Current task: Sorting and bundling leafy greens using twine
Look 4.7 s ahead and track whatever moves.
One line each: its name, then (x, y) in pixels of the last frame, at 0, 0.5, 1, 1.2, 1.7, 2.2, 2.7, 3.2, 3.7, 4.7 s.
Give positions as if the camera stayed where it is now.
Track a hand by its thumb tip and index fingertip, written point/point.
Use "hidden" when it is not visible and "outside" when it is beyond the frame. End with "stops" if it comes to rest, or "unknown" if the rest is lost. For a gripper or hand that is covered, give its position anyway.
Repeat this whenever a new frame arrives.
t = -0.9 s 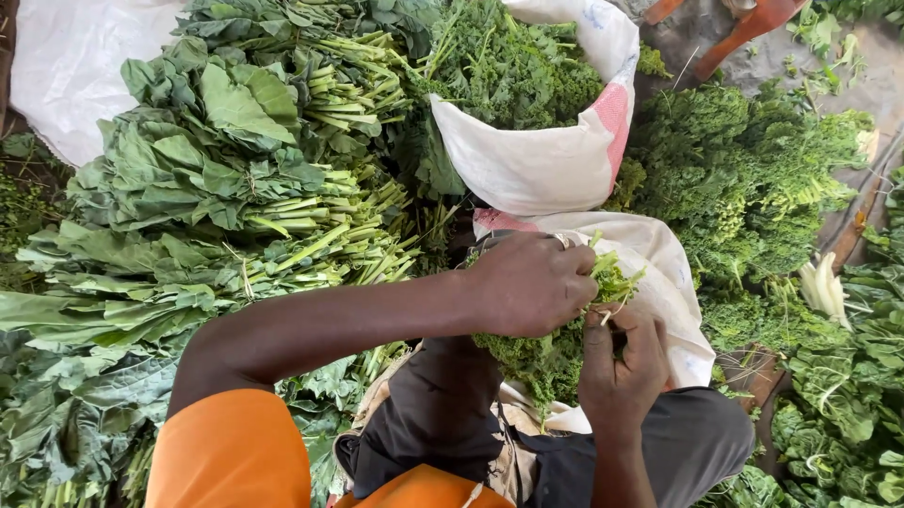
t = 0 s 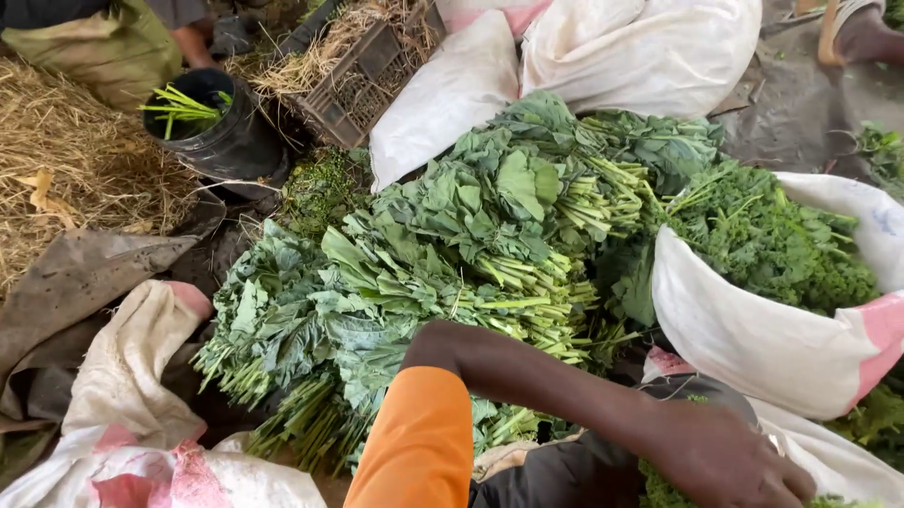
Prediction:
bunch of curly kale: (692, 487) outside outside (726, 507) outside outside hidden hidden hidden hidden
left hand: (756, 507)/(780, 507) outside (771, 502)/(758, 481) (763, 488)/(762, 446) outside outside/(745, 498) (704, 496)/(663, 461) outside (739, 486)/(731, 469) outside

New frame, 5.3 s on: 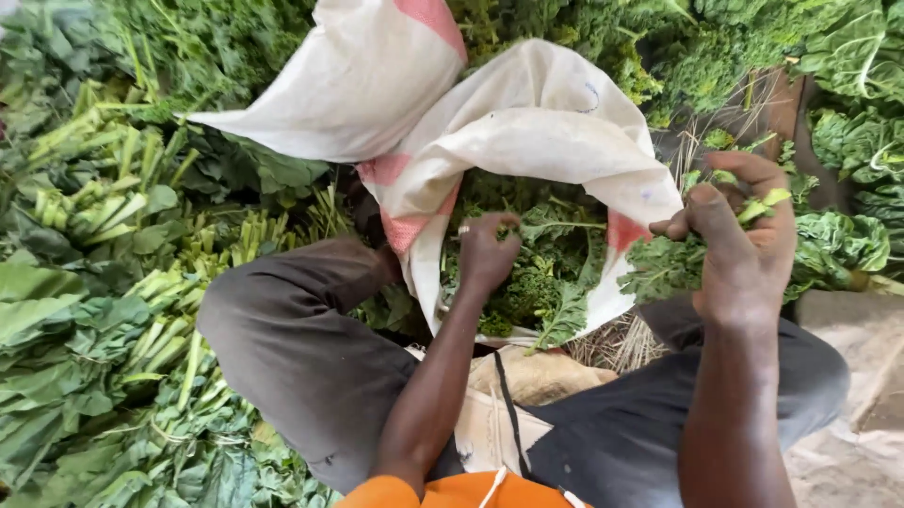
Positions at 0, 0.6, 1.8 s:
curly kale leaf with stem: (681, 257) (688, 288) (687, 260)
left hand: (510, 240)/(517, 222) (513, 195)/(483, 151) (442, 265)/(448, 264)
right hand: (703, 194)/(720, 159) (705, 245)/(702, 213) (683, 213)/(682, 192)

